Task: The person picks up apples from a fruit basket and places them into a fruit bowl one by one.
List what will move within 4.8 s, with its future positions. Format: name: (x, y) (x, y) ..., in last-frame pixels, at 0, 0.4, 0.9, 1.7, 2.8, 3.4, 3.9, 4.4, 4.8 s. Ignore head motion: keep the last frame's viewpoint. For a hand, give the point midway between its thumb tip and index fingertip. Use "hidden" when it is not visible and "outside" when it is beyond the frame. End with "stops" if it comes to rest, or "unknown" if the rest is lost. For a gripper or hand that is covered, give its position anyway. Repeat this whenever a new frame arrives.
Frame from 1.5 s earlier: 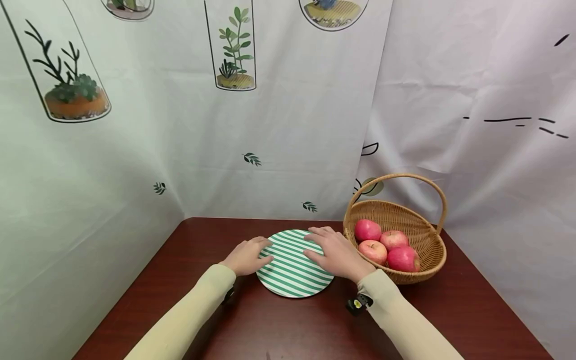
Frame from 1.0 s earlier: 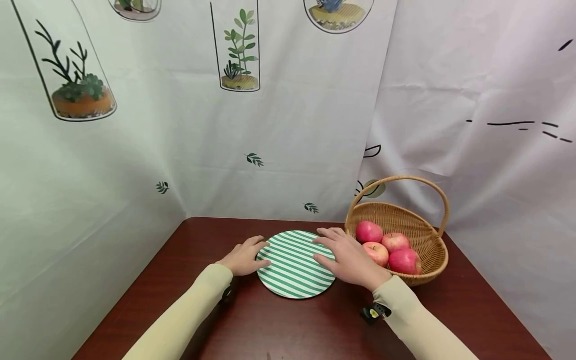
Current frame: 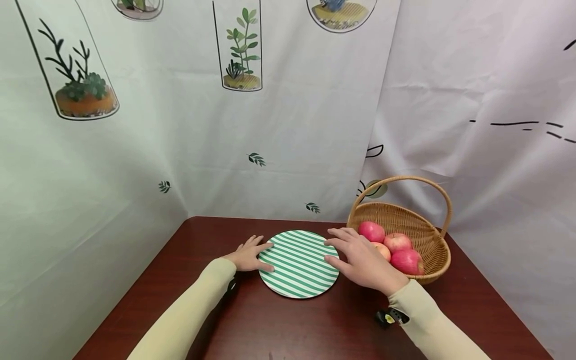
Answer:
right hand: (321, 255) (323, 256) (331, 255) (360, 235) (376, 210) (373, 209) (379, 205) (374, 211) (375, 215)

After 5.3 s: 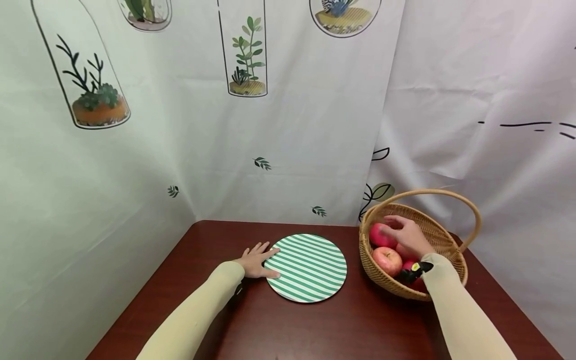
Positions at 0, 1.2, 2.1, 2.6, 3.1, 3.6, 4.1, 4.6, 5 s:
red apple: (383, 236) (380, 236) (381, 232) (379, 228) (378, 229) (377, 230) (378, 227) stops
right hand: (380, 225) (372, 232) (373, 227) (371, 224) (368, 225) (369, 222) (369, 226) (372, 222) (373, 220)

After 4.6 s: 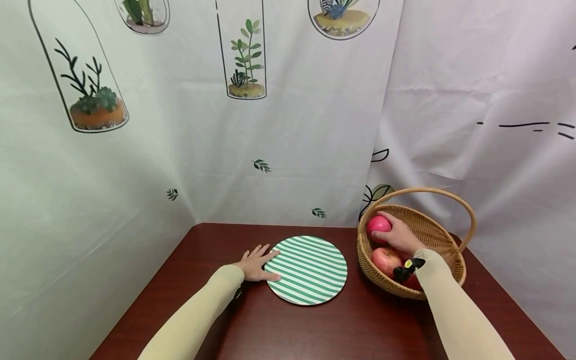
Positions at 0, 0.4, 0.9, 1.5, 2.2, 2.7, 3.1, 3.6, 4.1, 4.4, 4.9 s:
red apple: (379, 228) (380, 225) (384, 222) (384, 219) (390, 218) (397, 221) (399, 224) (399, 227) (394, 229) (390, 230) (380, 231)
right hand: (372, 223) (373, 221) (375, 218) (377, 214) (381, 214) (389, 217) (391, 219) (391, 222) (385, 227) (381, 228) (370, 230)

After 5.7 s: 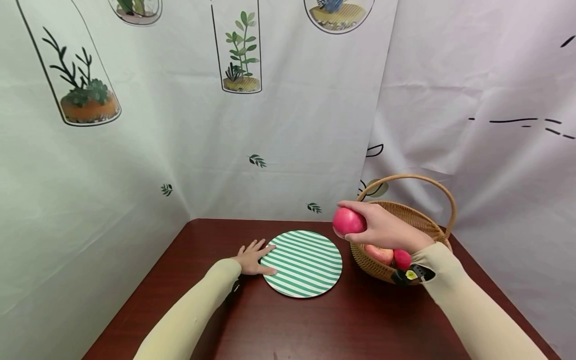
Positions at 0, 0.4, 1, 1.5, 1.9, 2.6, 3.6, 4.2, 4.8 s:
red apple: (349, 223) (340, 222) (326, 223) (311, 224) (306, 228) (301, 234) (292, 238) (291, 237) (288, 236)
right hand: (338, 223) (327, 223) (314, 223) (300, 226) (295, 228) (290, 235) (281, 241) (280, 238) (276, 238)

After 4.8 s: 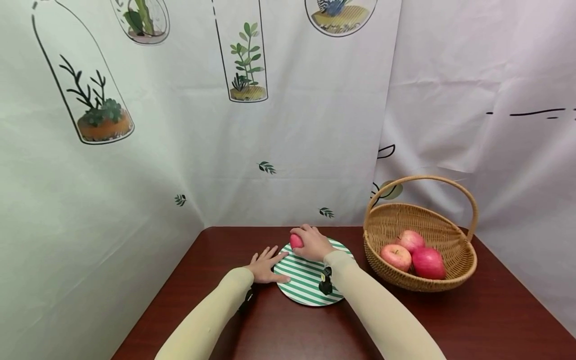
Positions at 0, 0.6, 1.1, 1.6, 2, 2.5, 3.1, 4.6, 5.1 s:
right hand: (288, 243) (287, 244) (288, 247) (290, 246) (293, 245) (298, 246) (314, 248) (392, 230) (403, 218)

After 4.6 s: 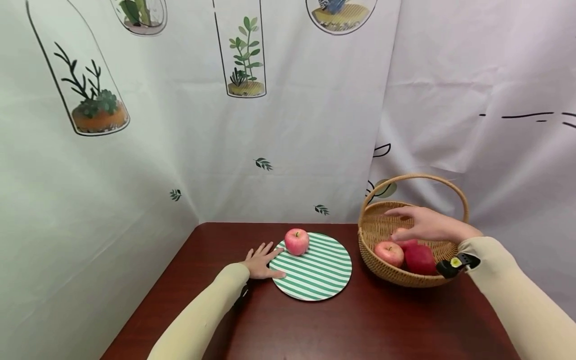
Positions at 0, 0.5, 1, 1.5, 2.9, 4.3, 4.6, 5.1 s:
right hand: (387, 228) (397, 216) (403, 209) (405, 206) (405, 235) (398, 236) stops

